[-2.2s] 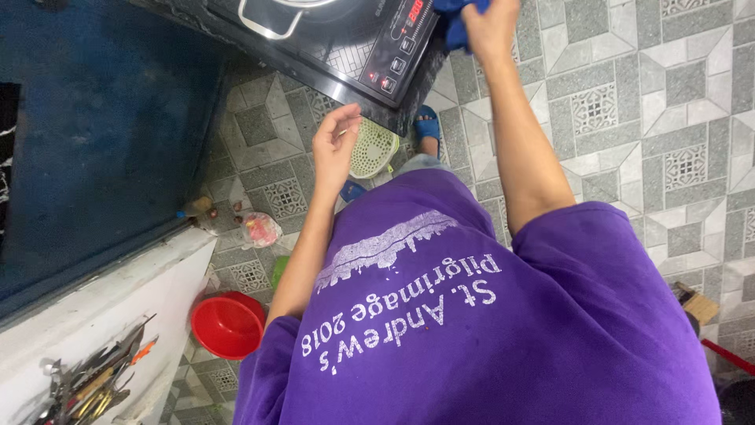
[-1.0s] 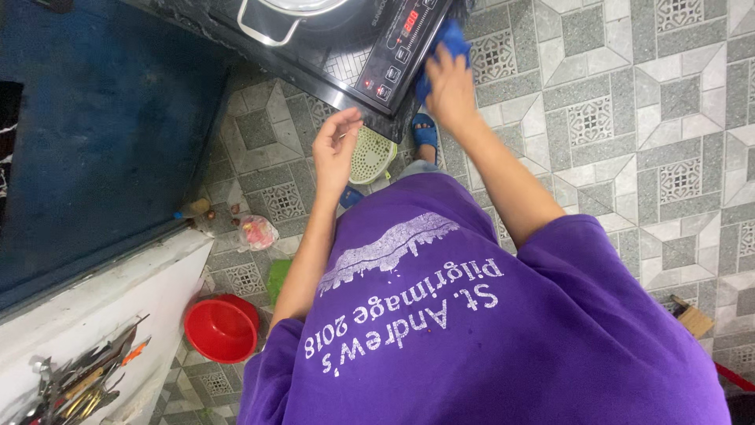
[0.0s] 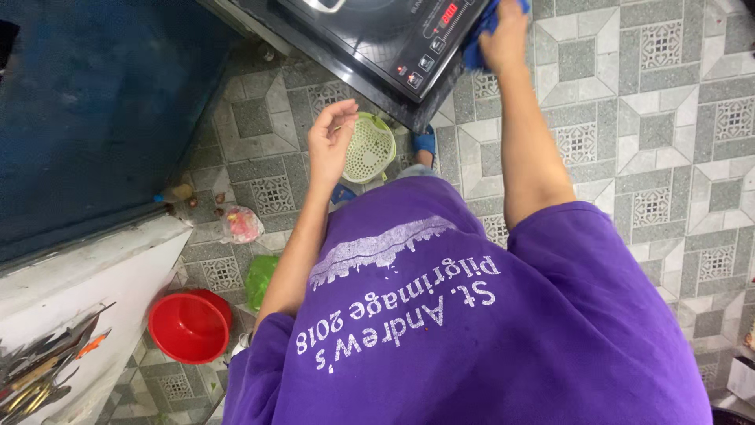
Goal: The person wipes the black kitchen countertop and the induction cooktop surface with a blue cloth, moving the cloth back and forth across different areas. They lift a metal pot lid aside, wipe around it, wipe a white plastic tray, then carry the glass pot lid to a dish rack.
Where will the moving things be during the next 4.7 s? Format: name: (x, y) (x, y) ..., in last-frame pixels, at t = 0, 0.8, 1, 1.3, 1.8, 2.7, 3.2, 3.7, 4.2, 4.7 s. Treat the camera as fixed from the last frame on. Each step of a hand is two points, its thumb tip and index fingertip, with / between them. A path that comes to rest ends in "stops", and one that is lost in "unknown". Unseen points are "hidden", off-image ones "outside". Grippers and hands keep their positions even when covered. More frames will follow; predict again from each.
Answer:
blue cloth: (414, 108) (427, 70) (416, 55) (356, 28) (346, 31) outside outside outside outside outside
left hand: (353, 120)/(352, 103) (365, 112)/(364, 97) (355, 106)/(352, 91) (341, 104)/(337, 88) (314, 115)/(307, 101) (275, 89)/(277, 73) (283, 63)/(287, 45) (294, 22)/outside (293, 30)/(296, 1) (286, 31)/(289, 7)

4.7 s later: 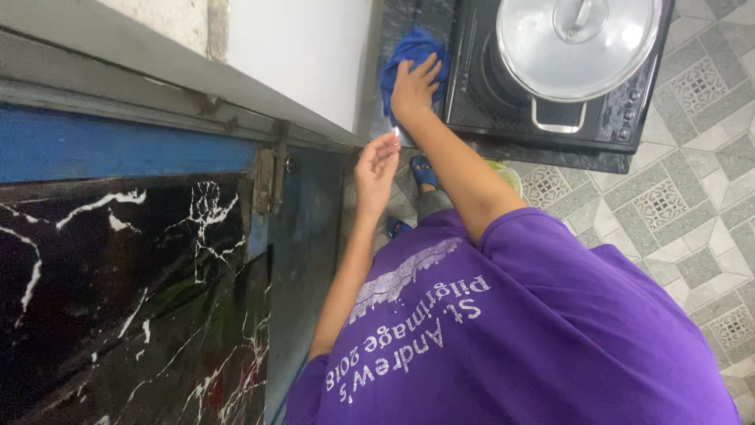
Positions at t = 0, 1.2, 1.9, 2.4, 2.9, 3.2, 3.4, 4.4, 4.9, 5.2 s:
blue cloth: (412, 68) (405, 71) (414, 35) (410, 94) (457, 47) outside outside (450, 122) (414, 59) (418, 96)
left hand: (396, 155)/(392, 136) (401, 113)/(398, 85) (435, 58)/(425, 20) (421, 123)/(423, 92) (465, 63)/(458, 40) (501, 8)/outside (501, 0)/outside (450, 151)/(465, 126) (422, 78)/(427, 46) (418, 126)/(430, 98)
right hand: (403, 77)/(413, 53) (408, 127)/(406, 120) (437, 140)/(426, 130) (420, 138)/(412, 128) (447, 153)/(438, 142) (460, 164)/(453, 153) (471, 146)/(462, 131) (468, 162)/(460, 152) (446, 152)/(438, 143) (435, 153)/(427, 143)

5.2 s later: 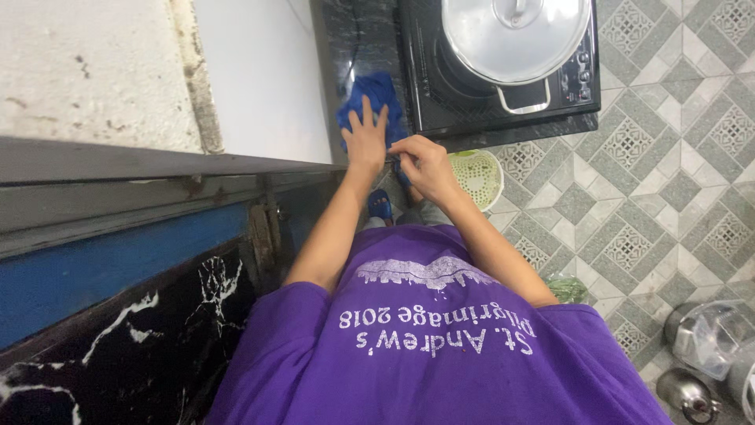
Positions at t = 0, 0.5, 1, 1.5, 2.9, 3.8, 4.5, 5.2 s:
blue cloth: (372, 106) (391, 151) (380, 132) (423, 136) (561, 37) (511, 11) outside outside
left hand: (380, 134)/(383, 105) (383, 165)/(388, 146) (393, 160)/(383, 132) (446, 144)/(427, 129) (637, 46)/(635, 23) (561, 19)/(553, 4) outside outside
right hand: (404, 156)/(394, 149) (410, 171)/(402, 165) (457, 189)/(449, 183) (554, 222)/(546, 216) (568, 73)/(564, 46) (525, 34)/(504, 33) outside outside

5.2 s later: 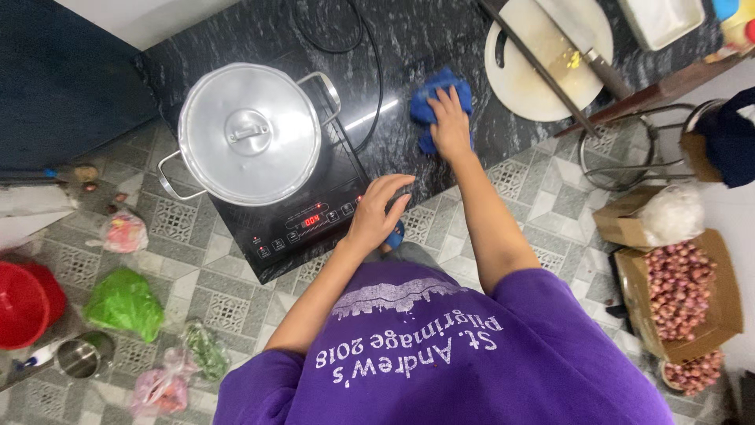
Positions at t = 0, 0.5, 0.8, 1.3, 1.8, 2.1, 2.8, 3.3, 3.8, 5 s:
blue cloth: (440, 106) (408, 98) (400, 37) outside outside (369, 48) (395, 114) (358, 24) (367, 65) (326, 92)
left hand: (407, 199)/(409, 179) (417, 161)/(405, 125) (415, 142)/(394, 105) (386, 128)/(361, 98) (376, 127)/(349, 98) (379, 124)/(351, 96) (369, 121)/(354, 96) (369, 138)/(357, 113) (371, 140)/(366, 118) (365, 138)/(361, 120)
right hand: (432, 123)/(425, 93) (397, 118)/(386, 90) (392, 55)/(376, 24) outside (340, 12)/outside (363, 66)/(342, 44) (397, 141)/(374, 127) (344, 44)/(322, 13) (359, 79)/(342, 64) (322, 113)/(299, 96)

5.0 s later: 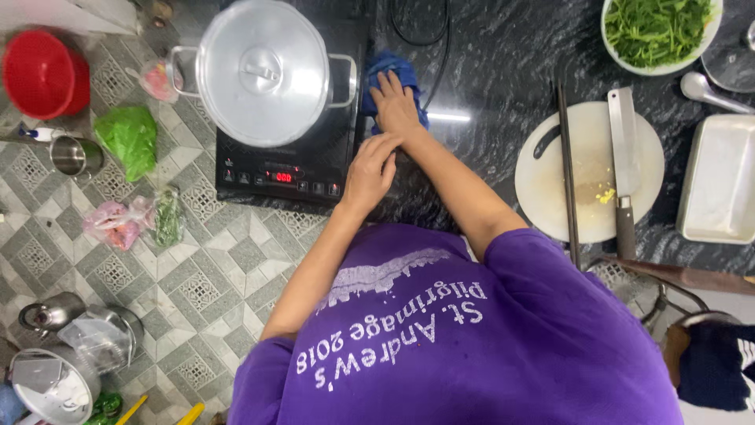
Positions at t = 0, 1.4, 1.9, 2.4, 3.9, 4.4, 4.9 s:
blue cloth: (393, 90) (392, 19) (493, 12) (454, 23) hidden (419, 152) (400, 150)
left hand: (392, 156)/(398, 139) (391, 157)/(398, 139) (405, 165)/(414, 149) (400, 174)/(408, 160) (407, 189)/(417, 178) (386, 177)/(398, 164) (393, 177)/(404, 161)
right hand: (377, 105)/(367, 78) (375, 35)/(361, 15) (479, 16)/outside (428, 32)/outside unknown

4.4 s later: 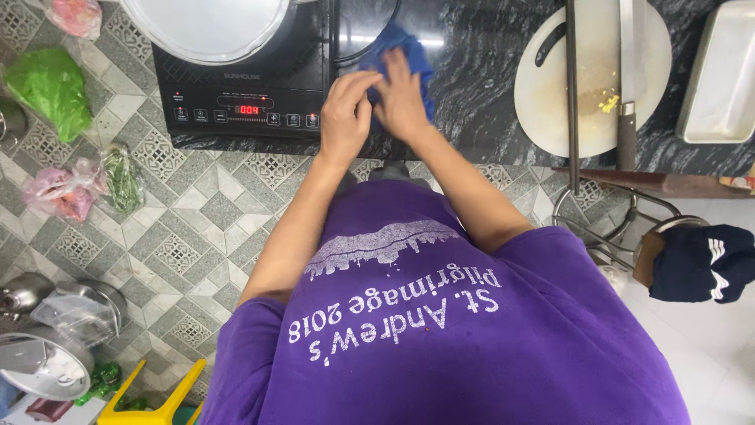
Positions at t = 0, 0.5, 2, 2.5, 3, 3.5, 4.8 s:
blue cloth: (396, 66) (373, 65) (417, 105) (380, 125) (422, 99) (489, 143) (433, 160)
left hand: (362, 96)/(376, 77) (370, 95)/(382, 73) (349, 179)/(356, 167) (342, 189)/(340, 168) (370, 185)/(372, 164) (396, 185)/(403, 165) (415, 181)/(425, 161)
right hand: (373, 98)/(367, 61) (358, 99)/(344, 68) (403, 130)/(393, 92) (368, 151)/(348, 115) (406, 117)/(391, 78) (473, 161)/(466, 126) (414, 178)/(402, 152)

